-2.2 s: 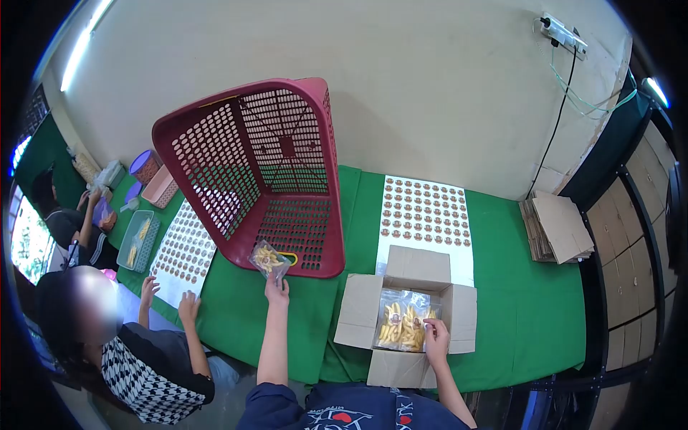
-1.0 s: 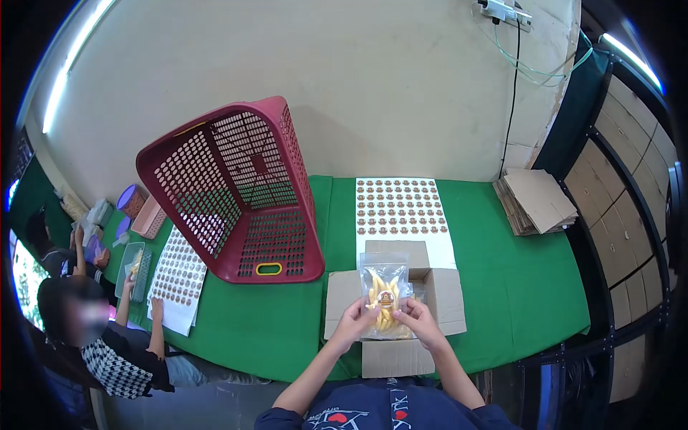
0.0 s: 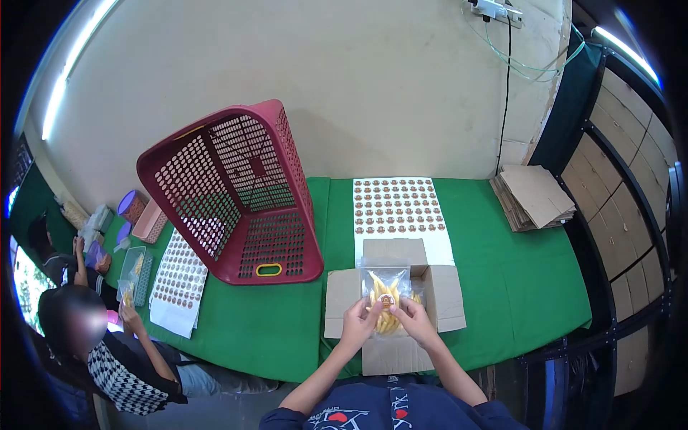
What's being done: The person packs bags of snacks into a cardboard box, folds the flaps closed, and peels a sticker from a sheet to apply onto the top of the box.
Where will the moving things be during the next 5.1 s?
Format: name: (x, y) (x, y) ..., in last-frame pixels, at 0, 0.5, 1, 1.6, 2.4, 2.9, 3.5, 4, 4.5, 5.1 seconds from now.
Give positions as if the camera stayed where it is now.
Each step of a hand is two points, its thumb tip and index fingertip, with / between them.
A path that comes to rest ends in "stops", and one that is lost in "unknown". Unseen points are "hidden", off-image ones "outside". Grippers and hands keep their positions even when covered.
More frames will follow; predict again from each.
clear bag of yellow snacks: (386, 301) (388, 301) (386, 303) (386, 299) (385, 301) (385, 304) (383, 304) (375, 309) (376, 318) (373, 324)
left hand: (380, 304)/(379, 303) (385, 308)/(384, 301) (384, 300)/(384, 301) (385, 303)/(381, 305) (380, 305)/(381, 301) (384, 302)/(382, 310) (378, 302)/(378, 309) (367, 289)/(369, 286) (374, 297)/(372, 295) (356, 293)/(364, 295)
right hand: (391, 307)/(387, 306) (400, 297)/(391, 303) (395, 300)/(389, 307) (395, 297)/(387, 301) (389, 305)/(384, 303) (389, 303)/(387, 304) (387, 306)/(384, 302) (375, 319)/(378, 311) (392, 298)/(391, 297) (396, 297)/(395, 298)

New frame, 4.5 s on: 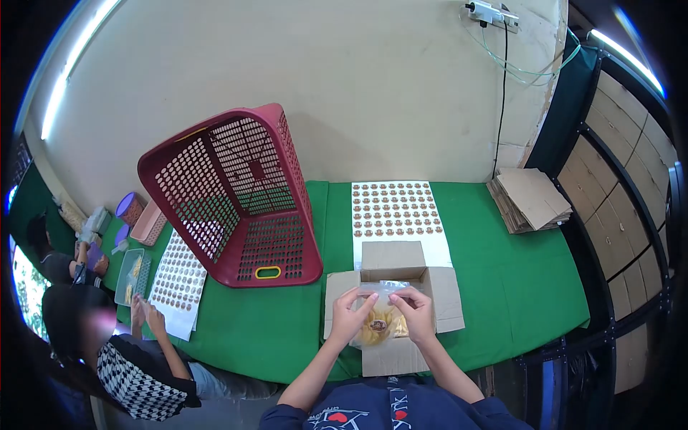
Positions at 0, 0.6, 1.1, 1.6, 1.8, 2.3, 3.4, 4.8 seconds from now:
clear bag of yellow snacks: (376, 318) (369, 323) (377, 295) (382, 314) (383, 314) (385, 308) (383, 289) (391, 304)
left hand: (374, 297)/(372, 295) (356, 294)/(364, 296) (390, 315)/(382, 290) (379, 301)/(380, 299) (378, 300)/(378, 299) (379, 297)/(378, 296) (388, 310)/(373, 288) (396, 328)/(395, 308)
right hand: (392, 299)/(391, 297) (396, 298)/(395, 298) (382, 305)/(382, 294) (389, 301)/(389, 297) (388, 301)/(389, 298) (389, 297)/(389, 295) (387, 298)/(385, 291) (425, 313)/(434, 300)

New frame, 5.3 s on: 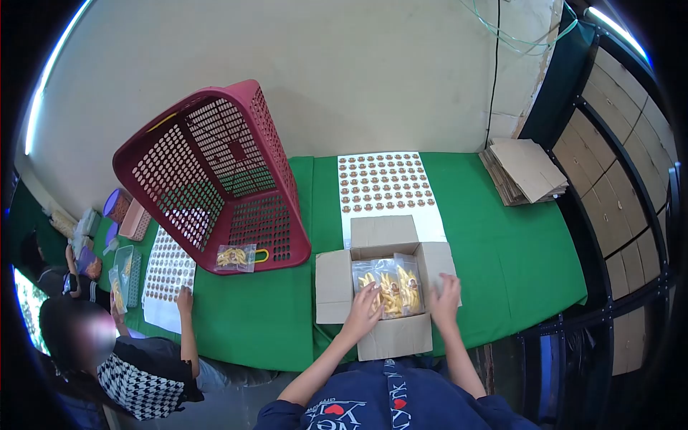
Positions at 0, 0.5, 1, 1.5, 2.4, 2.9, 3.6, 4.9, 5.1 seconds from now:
brown cardboard box: (387, 285) (390, 285) (390, 283) (386, 287) (382, 287) (380, 278) stops
left hand: (383, 308)/(380, 288) (327, 286)/(314, 272) (349, 243)/(346, 233) (349, 273)/(321, 258) (398, 342)/(391, 309) (381, 346)/(385, 299) (397, 331)/(398, 304) (385, 287)/(372, 283) (386, 284)/(374, 279)
right hand: (436, 288)/(445, 274) (455, 289)/(455, 278) (417, 306)/(421, 290) (416, 303)/(418, 278) (394, 310)/(410, 274) (388, 301)/(408, 266) (399, 274)/(408, 268) (401, 263)/(408, 270) (402, 263)/(409, 270)

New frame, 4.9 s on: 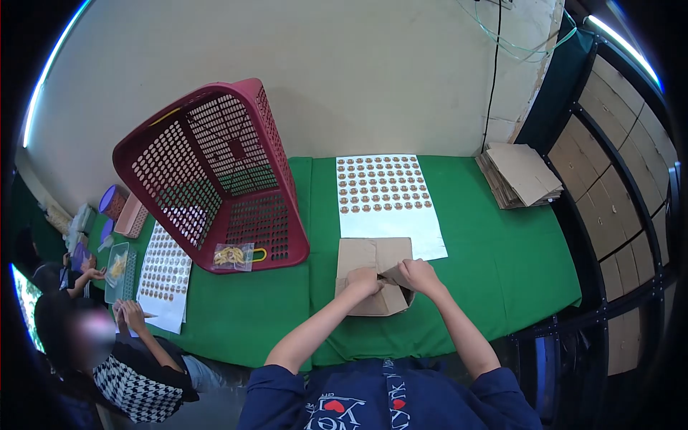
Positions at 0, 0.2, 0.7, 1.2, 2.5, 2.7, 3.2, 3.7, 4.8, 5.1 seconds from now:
left hand: (383, 286)/(370, 282) (384, 284)/(373, 279) (383, 283)/(371, 275) (389, 307)/(390, 288) (348, 280)/(339, 272) (349, 282)/(339, 274) (359, 285)/(342, 265) (374, 282)/(362, 262) stops
right hand: (400, 262)/(407, 270) (401, 263)/(407, 270) (395, 278)/(405, 274) (398, 276)/(405, 272) (404, 284)/(415, 270) (402, 289)/(416, 270) (402, 281)/(416, 257) (392, 270)/(394, 252) (429, 207)/(430, 203) (429, 206)/(430, 203)

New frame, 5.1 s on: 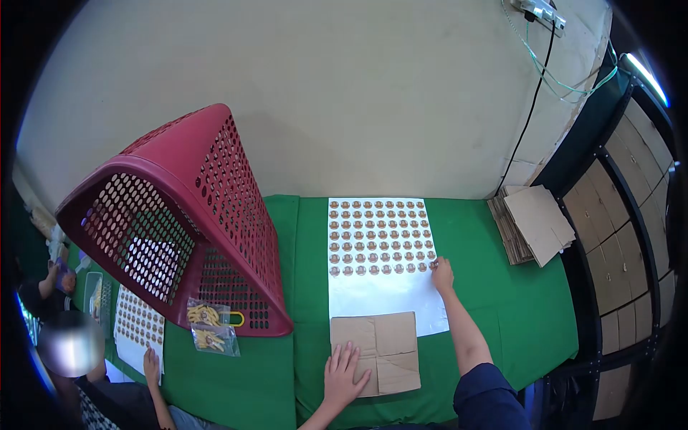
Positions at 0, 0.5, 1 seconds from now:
small round sticker: (433, 264) (432, 269) (388, 343)
right hand: (434, 266)/(436, 263) (434, 267)/(435, 268) (396, 338)/(394, 334)

